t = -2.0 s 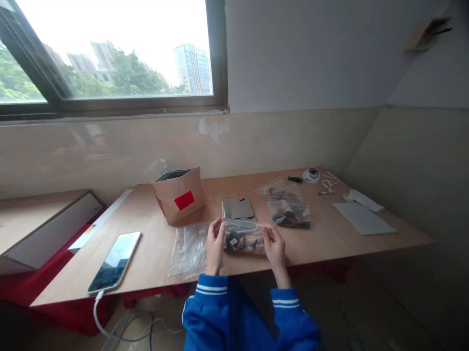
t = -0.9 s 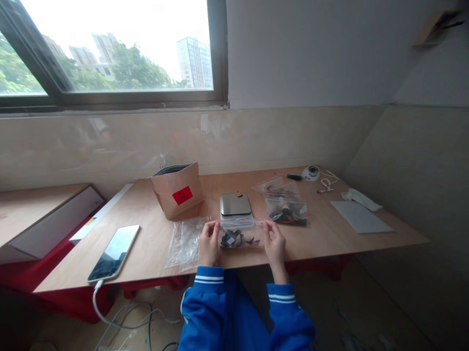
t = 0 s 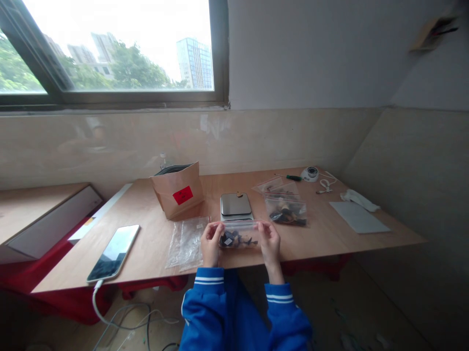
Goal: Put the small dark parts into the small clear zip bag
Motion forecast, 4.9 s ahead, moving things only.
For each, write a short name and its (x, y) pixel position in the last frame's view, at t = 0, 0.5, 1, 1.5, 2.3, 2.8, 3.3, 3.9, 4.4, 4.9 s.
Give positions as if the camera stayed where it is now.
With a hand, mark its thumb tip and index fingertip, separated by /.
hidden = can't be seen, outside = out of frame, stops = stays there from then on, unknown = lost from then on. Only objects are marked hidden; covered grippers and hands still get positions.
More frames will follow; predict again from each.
small clear zip bag with dark parts: (240, 236) (239, 237) (241, 238) (241, 238) (240, 236) (240, 234) (244, 233) (240, 232) (285, 214) (290, 210)
left hand: (222, 225)/(222, 224) (226, 226)/(226, 227) (230, 229)/(231, 230) (237, 230)/(236, 230) (237, 227)/(236, 227) (238, 226)/(237, 227) (238, 224)/(241, 225) (218, 213)/(233, 225) (236, 220)/(248, 235) (205, 210)/(215, 209)
right hand: (260, 224)/(258, 225) (255, 226)/(254, 226) (253, 228)/(253, 226) (250, 227)/(248, 226) (245, 226)/(243, 227) (242, 225)/(241, 225) (250, 222)/(246, 223) (264, 218)/(251, 223) (312, 199)/(321, 201) (278, 218)/(285, 209)

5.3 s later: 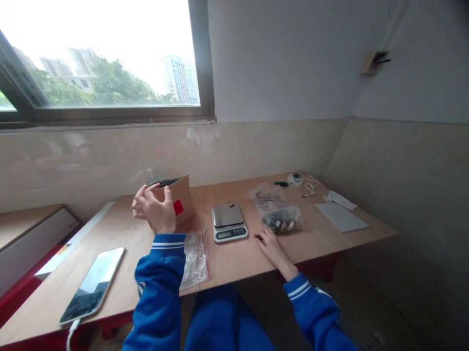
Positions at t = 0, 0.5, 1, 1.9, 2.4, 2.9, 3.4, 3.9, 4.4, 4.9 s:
small clear zip bag with dark parts: (281, 220) (281, 220) (281, 220) (278, 220) (268, 227) (236, 245) (228, 252) (227, 247) (227, 241) (221, 247)
brown paper pouch with red label: (171, 202) (169, 210) (185, 221) (168, 206) stops
small dark brown square piece: (258, 237) (232, 216) (231, 216) (231, 216) (231, 216) (231, 216) hidden hidden hidden hidden
left hand: (166, 189)/(157, 187) (162, 201)/(149, 194) (172, 220)/(174, 219) (163, 205)/(145, 197) (247, 236)/(250, 239) (233, 236)/(237, 237) (222, 238)/(225, 249) (223, 235)/(224, 246) (219, 239)/(219, 252) (214, 239)/(216, 251)
right hand: (259, 240)/(253, 238) (239, 218)/(236, 214) (192, 242)/(179, 231) (280, 212)/(275, 208) (270, 221)/(268, 226) (230, 243)/(236, 245) (233, 217)/(229, 216) (223, 242)/(222, 240) (235, 220)/(239, 225) (230, 206)/(225, 206)

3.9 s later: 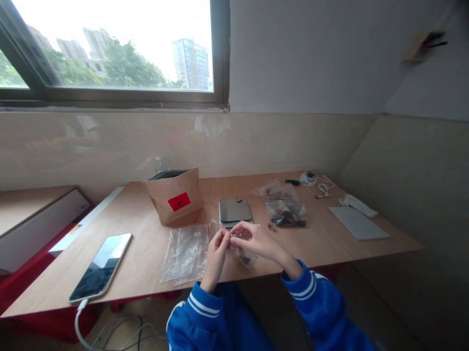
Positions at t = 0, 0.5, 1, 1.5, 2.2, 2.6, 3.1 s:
small clear zip bag with dark parts: (236, 246) (235, 239) (229, 244) (228, 240) (222, 240) (230, 237) (241, 247)
left hand: (231, 233)/(232, 243) (226, 236)/(226, 249) (221, 235)/(222, 247) (221, 231)/(224, 242) (200, 230)/(200, 227) (212, 227)/(214, 226) (217, 232)/(218, 230)
right hand: (231, 240)/(229, 237) (244, 218)/(247, 223) (238, 201)/(232, 201) (242, 198)/(240, 192) (238, 236)/(237, 227) (251, 223)/(247, 220) (264, 231)/(260, 231)

